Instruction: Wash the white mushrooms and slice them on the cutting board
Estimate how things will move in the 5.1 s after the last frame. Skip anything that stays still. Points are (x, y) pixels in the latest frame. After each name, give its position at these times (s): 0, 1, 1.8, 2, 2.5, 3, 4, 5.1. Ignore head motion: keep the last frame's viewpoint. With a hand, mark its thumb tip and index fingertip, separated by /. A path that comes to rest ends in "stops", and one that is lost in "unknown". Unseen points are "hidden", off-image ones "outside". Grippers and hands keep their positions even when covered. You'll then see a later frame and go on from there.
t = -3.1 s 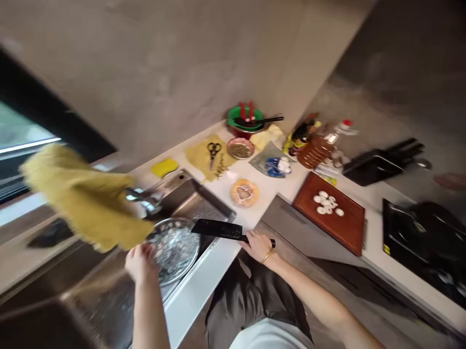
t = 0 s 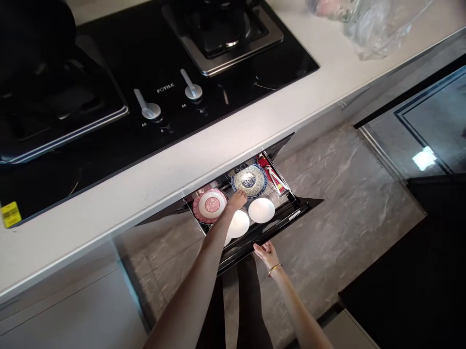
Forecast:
blue and white patterned dish: (249, 180) (225, 237) hidden hidden outside outside outside outside
black pull-out dish drawer: (248, 215) (205, 207) (205, 207) (205, 207) (205, 207) hidden hidden hidden
left hand: (243, 196)/(246, 195) (220, 278)/(229, 270) unknown
right hand: (256, 244)/(265, 248) (243, 231)/(241, 232) unknown

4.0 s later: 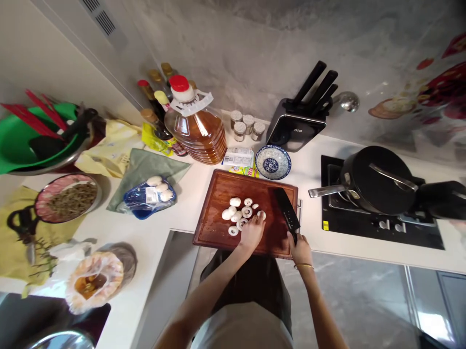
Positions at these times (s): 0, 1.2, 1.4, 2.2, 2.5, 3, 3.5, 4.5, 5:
black kitchen knife: (289, 215) (279, 225) (278, 223) (274, 217) (276, 219) (274, 218) (275, 219) (278, 218) (274, 221)
right hand: (289, 233)/(291, 235) (291, 238)/(288, 250) unknown

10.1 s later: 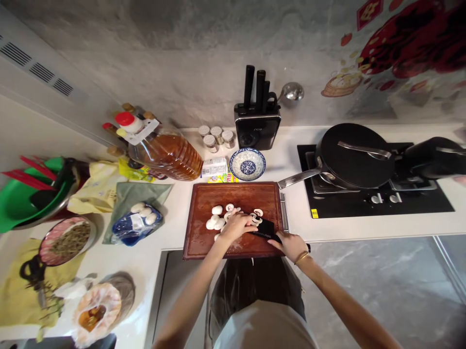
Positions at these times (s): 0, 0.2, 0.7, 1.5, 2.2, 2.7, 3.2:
black kitchen knife: (266, 230) (261, 240) (251, 196) stops
small black saucepan: (431, 160) (431, 160) (431, 160) (431, 160) (433, 161) (433, 171) (433, 181)
small black lid with metal handle: (441, 152) (441, 152) (441, 152) (441, 152) (441, 152) (463, 163) outside
left hand: (258, 226)/(250, 227) (258, 221)/(251, 222) (225, 211)/(222, 212) (314, 184)/(305, 179) (412, 193)/(408, 185) outside outside
right hand: (269, 240)/(276, 237) (270, 251)/(277, 247) (262, 204)/(268, 200) (374, 155)/(371, 148) outside unknown

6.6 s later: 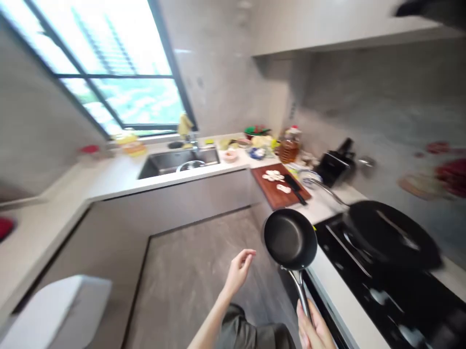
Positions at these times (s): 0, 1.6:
small black saucepan: (290, 238) (188, 153)
left hand: (252, 255)/(256, 254) (188, 145)/(191, 146)
right hand: (298, 309)/(295, 308) (187, 156)/(189, 163)

